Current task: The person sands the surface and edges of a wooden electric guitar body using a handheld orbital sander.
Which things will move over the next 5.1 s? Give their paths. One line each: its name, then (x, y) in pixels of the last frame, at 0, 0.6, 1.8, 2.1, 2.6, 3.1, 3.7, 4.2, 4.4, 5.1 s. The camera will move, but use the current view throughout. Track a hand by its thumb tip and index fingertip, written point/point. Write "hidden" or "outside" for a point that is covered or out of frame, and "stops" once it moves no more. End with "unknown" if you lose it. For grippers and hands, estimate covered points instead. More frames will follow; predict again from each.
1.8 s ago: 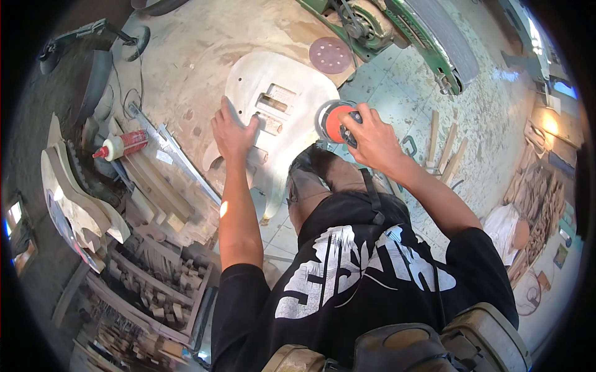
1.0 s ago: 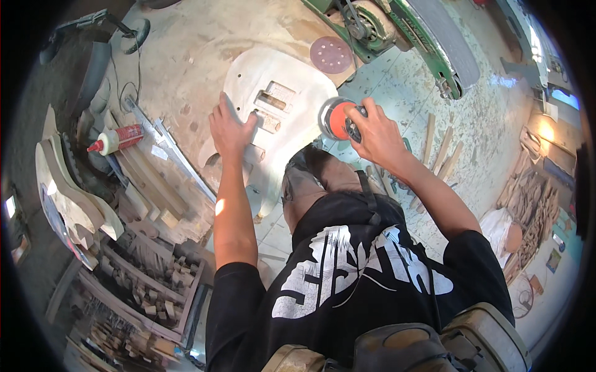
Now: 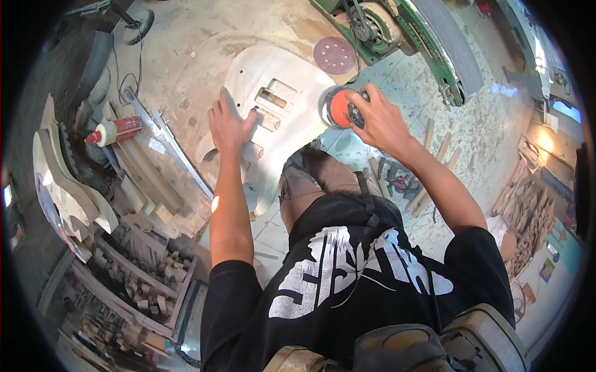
pale wooden electric guitar body: (272, 115) (271, 118) hidden hidden (272, 116) (272, 118) (272, 116) (269, 117) (270, 114) (261, 108)
orange and black orbital sander: (344, 108) (344, 109) (344, 84) (349, 81) (343, 88) (340, 90) (331, 87) (322, 95) (360, 85) (408, 201)
right hand: (355, 125)/(349, 97) (358, 122)/(349, 93) (356, 94)/(353, 64) (360, 92)/(356, 61) (354, 99)/(352, 68) (353, 98)/(350, 68) (344, 96)/(337, 68) (339, 105)/(326, 77) (366, 98)/(368, 70) (405, 209)/(428, 195)

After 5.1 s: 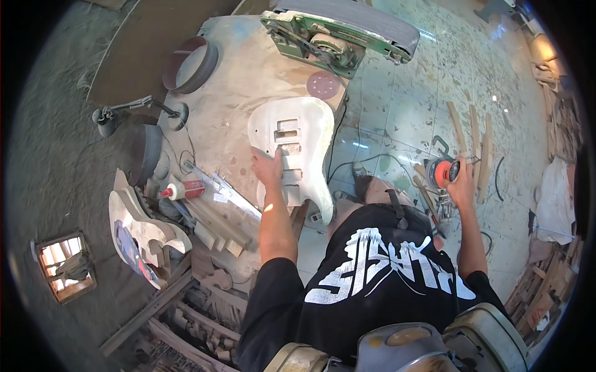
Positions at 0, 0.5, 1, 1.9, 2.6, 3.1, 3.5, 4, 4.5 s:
orange and black orbital sander: (443, 172) (430, 167) (384, 140) (329, 120) (327, 108) (323, 100) (320, 98) (318, 98) (313, 92)
left hand: (279, 151)/(249, 148) (281, 154)/(248, 164) (279, 152)/(250, 159) (267, 157)/(248, 163) unknown
right hand: (445, 181)/(457, 156) (434, 177)/(445, 151) (390, 150)/(392, 120) (339, 129)/(327, 108) (335, 115)/(324, 93) (330, 106)/(321, 84) (329, 104)/(318, 82) (325, 101)/(316, 78) (320, 93)/(310, 71)

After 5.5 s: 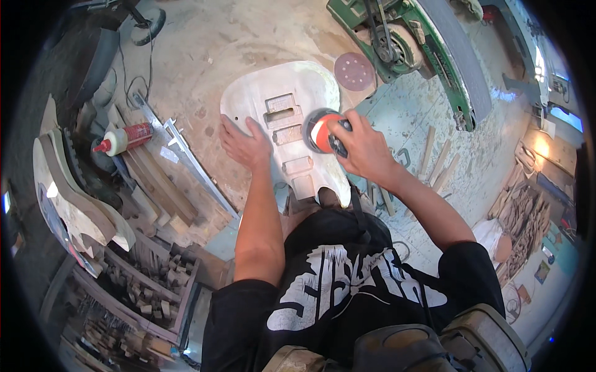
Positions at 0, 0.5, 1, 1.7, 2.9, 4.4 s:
orange and black orbital sander: (326, 132) (319, 68) (326, 134) (330, 123) (348, 116) (344, 106)
right hand: (342, 148)/(330, 122) (330, 64)/(317, 39) (341, 147)/(327, 126) (345, 137)/(335, 110) (358, 130)/(356, 101) (355, 118)/(353, 86)

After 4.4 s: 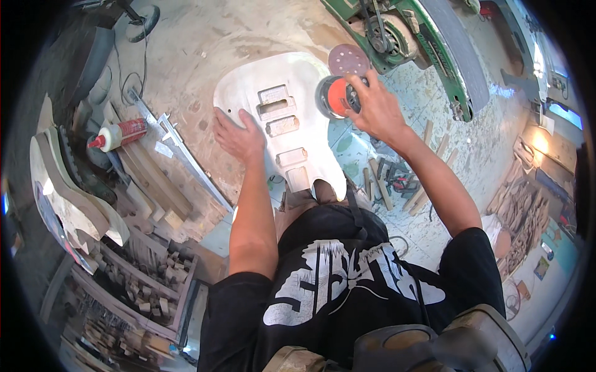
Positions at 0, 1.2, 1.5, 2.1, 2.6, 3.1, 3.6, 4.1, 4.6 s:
pale wooden electric guitar body: hidden (281, 123) (281, 123) (281, 122) (281, 122) (282, 117) (275, 110) (275, 105) (262, 104)
orange and black orbital sander: (339, 97) (336, 101) (342, 75) (338, 74) (330, 72) (379, 108) (411, 190) (413, 179) (415, 162)
right hand: (350, 109)/(348, 77) (347, 114)/(345, 85) (353, 84)/(350, 55) (347, 83)/(345, 53) (339, 79)/(335, 46) (383, 121)/(391, 92) (409, 196)/(431, 179) (413, 186)/(435, 169) (415, 168)/(432, 148)

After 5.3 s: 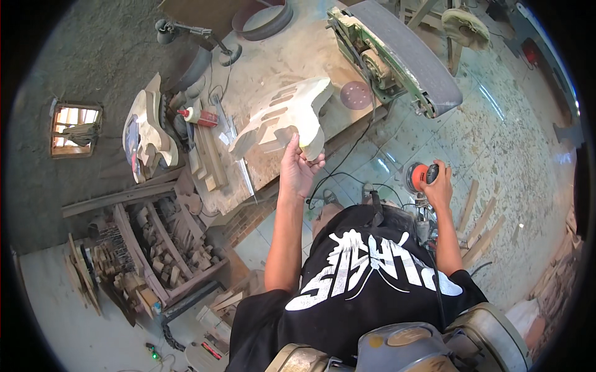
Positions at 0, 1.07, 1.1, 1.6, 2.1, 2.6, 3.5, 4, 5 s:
pale wooden electric guitar body: (282, 114) (287, 104) (288, 105) (293, 133) (299, 135) (301, 133) (306, 120) (302, 123) (305, 143)
orange and black orbital sander: (422, 177) (423, 182) (423, 182) (426, 186) (422, 198) (422, 212) (423, 204) (421, 194) (337, 154)
left hand: (292, 135)/(312, 138) (273, 114)/(288, 113) (277, 121)/(293, 119) (325, 184)/(309, 186) (299, 202)/(289, 195) (295, 195)/(281, 185) (290, 128)/(261, 142) (308, 135)/(267, 132) (283, 124)/(271, 117)
right hand: (422, 184)/(436, 160) (423, 189)/(437, 167) (424, 189)/(438, 167) (427, 194)/(441, 171) (423, 206)/(440, 184) (422, 219)/(444, 202) (424, 214)/(446, 196) (422, 203)/(442, 183) (346, 164)/(345, 140)

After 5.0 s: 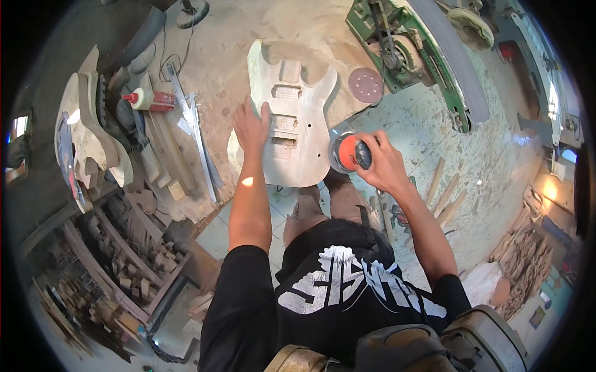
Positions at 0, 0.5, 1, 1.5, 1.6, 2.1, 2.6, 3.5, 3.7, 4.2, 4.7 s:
orange and black orbital sander: (350, 153) (313, 112) (331, 108) (323, 102) (327, 99) (336, 97) (343, 96) (338, 88) (346, 86) (341, 82) (342, 81)
right hand: (360, 164)/(361, 137) (326, 124)/(313, 98) (338, 119)/(333, 95) (333, 112)/(328, 86) (338, 111)/(332, 84) (345, 106)/(338, 79) (351, 105)/(346, 78) (351, 97)/(347, 69) (354, 94)/(352, 66) (352, 88)/(351, 60) (354, 87)/(351, 57)

